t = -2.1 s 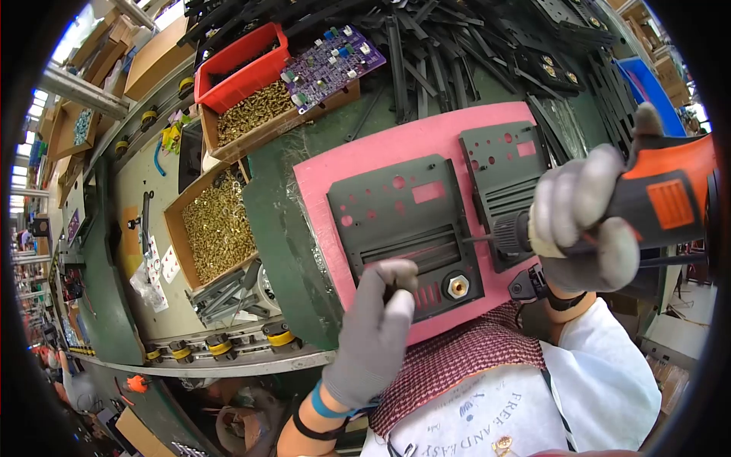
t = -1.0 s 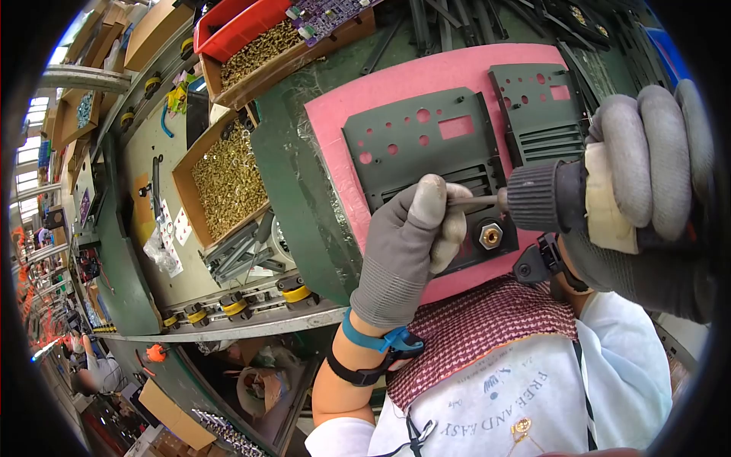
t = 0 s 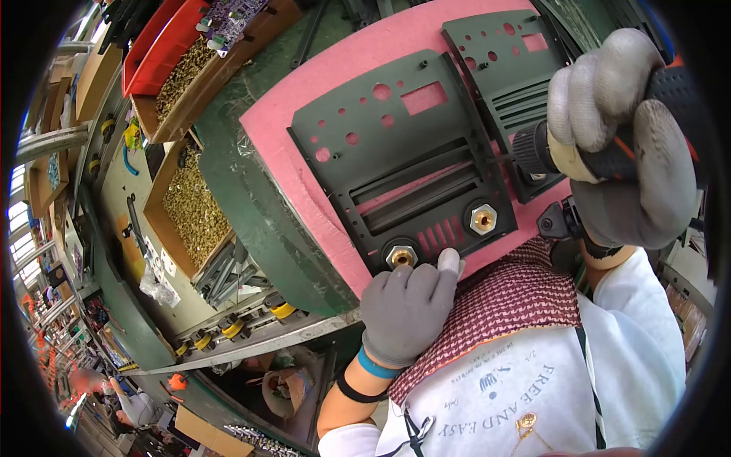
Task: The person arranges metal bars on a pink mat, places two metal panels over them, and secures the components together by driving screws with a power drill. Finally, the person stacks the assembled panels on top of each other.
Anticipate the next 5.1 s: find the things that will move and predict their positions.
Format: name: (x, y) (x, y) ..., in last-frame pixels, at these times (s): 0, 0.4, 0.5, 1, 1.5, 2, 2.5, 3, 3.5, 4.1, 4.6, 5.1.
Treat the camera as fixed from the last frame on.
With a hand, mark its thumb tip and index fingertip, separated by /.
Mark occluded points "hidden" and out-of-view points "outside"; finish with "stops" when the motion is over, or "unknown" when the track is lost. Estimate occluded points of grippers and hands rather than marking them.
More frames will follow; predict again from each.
orange and black power drill: (634, 131) (624, 129) (630, 130) (656, 192) (674, 239) (667, 193) (650, 186) (627, 200) (647, 205) (654, 214) (635, 278) (586, 307)
dark metal panel with brass terminals: (402, 167) (404, 172) (406, 173) (403, 173) (403, 173) (403, 173) (394, 181) (402, 180) (396, 189) (396, 189) (396, 189) (421, 167)
left hand: (447, 267)/(447, 259) (455, 272)/(450, 266) (456, 272)/(452, 265) (393, 212)/(412, 177) (369, 181)/(425, 206) (461, 275)/(432, 235) (443, 278)/(425, 272) (437, 284)/(431, 275) (388, 253)/(396, 216) (333, 210)/(385, 202) (337, 236)/(413, 222) (383, 248)/(347, 210)
right hand: (654, 130)/(644, 97) (623, 145)/(596, 143) (623, 158)/(593, 147) (663, 223)/(692, 219) unknown

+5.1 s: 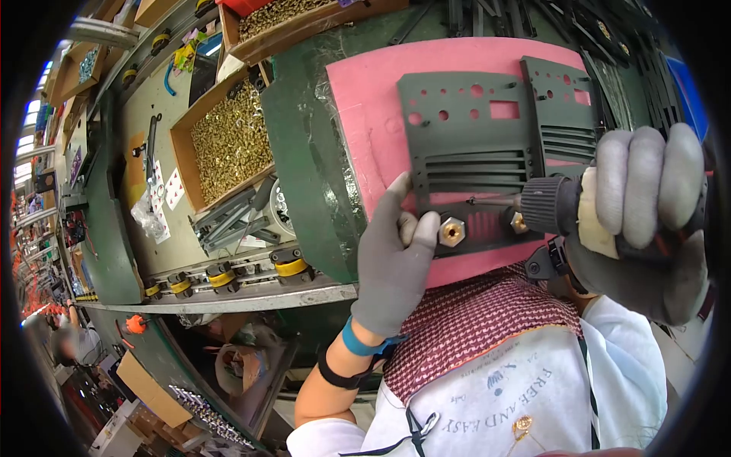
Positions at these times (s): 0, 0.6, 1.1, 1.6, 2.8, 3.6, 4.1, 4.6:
orange and black power drill: (628, 211) (525, 187) (512, 186) (593, 183) (589, 165) (510, 138) (533, 180) (565, 182)
left hand: (428, 220)/(401, 179) (435, 218)/(411, 196) (431, 219)/(418, 204) (385, 176)/(398, 154) (429, 202)/(412, 167) (434, 203)/(416, 177) (396, 196)/(409, 174) (387, 169)/(421, 173)
right hand: (680, 250)/(673, 227) (549, 165)/(513, 163) (518, 176)/(503, 162) (698, 181)/(662, 158) (678, 156)/(644, 146) (497, 119)/(466, 114) (584, 168)/(556, 110) (676, 196)/(642, 171)

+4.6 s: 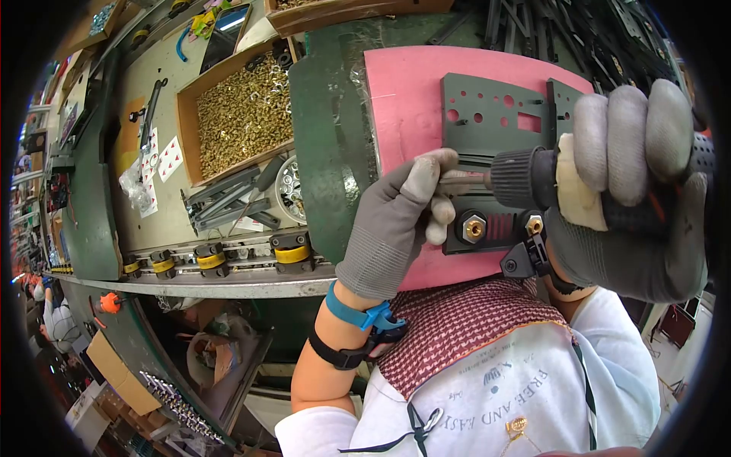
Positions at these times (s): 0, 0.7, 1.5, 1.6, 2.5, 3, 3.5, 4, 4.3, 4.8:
orange and black power drill: (611, 183) (613, 181) (579, 141) (577, 139) (590, 159) (621, 181) (615, 174) (629, 173) (627, 177) (577, 111)
left hand: (430, 158)/(451, 169) (419, 162)/(452, 176) (456, 198)/(433, 157) (456, 196)/(433, 157) (419, 184)/(426, 163) (417, 145)/(444, 184) (427, 145)/(450, 189) (433, 139)/(455, 181) (434, 144)/(460, 174) (465, 186)/(430, 148)
right hand: (685, 195)/(661, 180) (696, 185)/(677, 167) (631, 116)/(604, 123) (631, 114)/(600, 119) (635, 141)/(612, 139) (639, 158)/(648, 176) (681, 158)/(672, 178) (672, 174)/(662, 187) (664, 181)/(652, 194) (624, 88)/(583, 73)

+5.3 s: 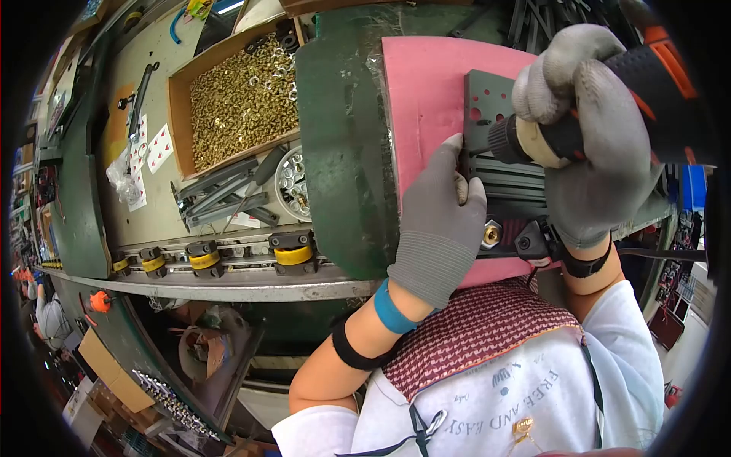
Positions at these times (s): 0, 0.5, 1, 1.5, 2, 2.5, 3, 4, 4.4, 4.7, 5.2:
orange and black power drill: (611, 112) (674, 191) (684, 240) (694, 236) (685, 229) (676, 196) (672, 184) (691, 217) (692, 216) (686, 217) (683, 199)
dark metal panel with brass terminals: (512, 160) (486, 160) (459, 154) stops
dark metal panel with brass terminals: (591, 159) (591, 159) (591, 159) (591, 159) (591, 159) (593, 166) (592, 163) (620, 167) stops
left hand: (473, 185)/(457, 139) (441, 171)/(417, 134) (586, 172)/(571, 168) (608, 166)/(597, 179) (591, 186)/(561, 166) (570, 199)/(554, 165) (574, 200)/(555, 174) (602, 165)/(594, 176) (598, 155)/(602, 182) (600, 157)/(599, 187) (587, 181)/(561, 157)
right hand: (588, 82)/(559, 80) (706, 191)/(695, 175) (704, 244)/(700, 236) unknown

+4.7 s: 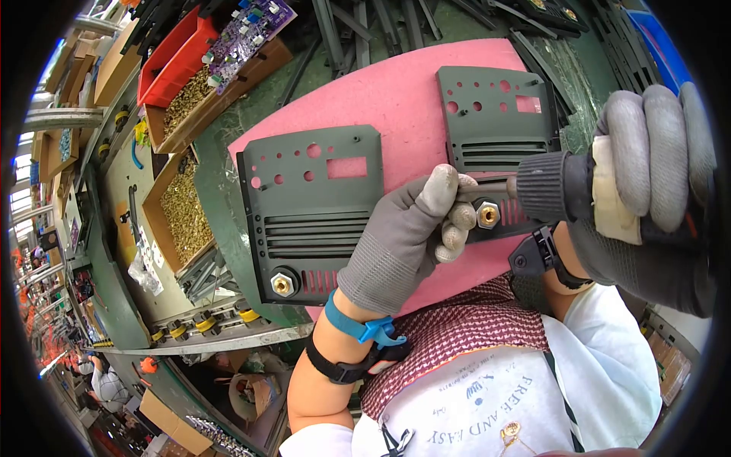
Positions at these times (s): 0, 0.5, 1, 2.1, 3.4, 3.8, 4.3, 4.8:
orange and black power drill: (634, 189) (615, 158) (572, 139) (549, 136) hidden (592, 131) (561, 120) (621, 33)
dark metal panel with brass terminals: (501, 146) (501, 146) (489, 145) (483, 146) (498, 143) (495, 147) (494, 148) (486, 208)
left hand: (435, 161)/(472, 191) (465, 184)/(439, 162) (467, 197)/(441, 167) (468, 205)/(446, 177) (434, 148)/(473, 170) (469, 197)/(441, 157) (463, 193)/(442, 156) (469, 204)/(453, 166)
right hand: (683, 247)/(682, 229) (659, 184)/(659, 191) (619, 125)/(599, 130) (582, 141)/(558, 137) unknown

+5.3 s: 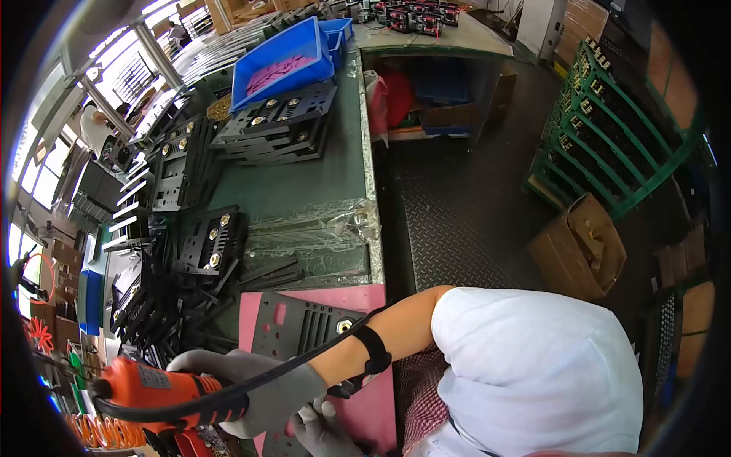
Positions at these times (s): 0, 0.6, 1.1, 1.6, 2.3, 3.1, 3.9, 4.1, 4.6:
orange and black power drill: (171, 394) (215, 408) (232, 403) (227, 382) (238, 368) (278, 376) (234, 410) (232, 405) (226, 388)
dark metal panel with brass terminals: (308, 329) (308, 329) (308, 329) (314, 340) (305, 344) (289, 360) (289, 360) (289, 360) (298, 356)
left hand: (302, 405)/(310, 401) (274, 411)/(274, 391) (272, 403)/(273, 382) (313, 381)/(294, 379) (310, 380)/(295, 378) (332, 378)/(308, 369) (270, 411)/(292, 388) (279, 398)/(286, 385) (312, 381)/(294, 380)
right hand: (225, 415)/(173, 378) (210, 399)/(192, 400) (214, 394)/(207, 394) (225, 379)/(224, 386) (235, 365)/(237, 369) (264, 382)/(278, 370) (203, 403)/(217, 404) (208, 397)/(219, 402) (220, 381)/(219, 390)

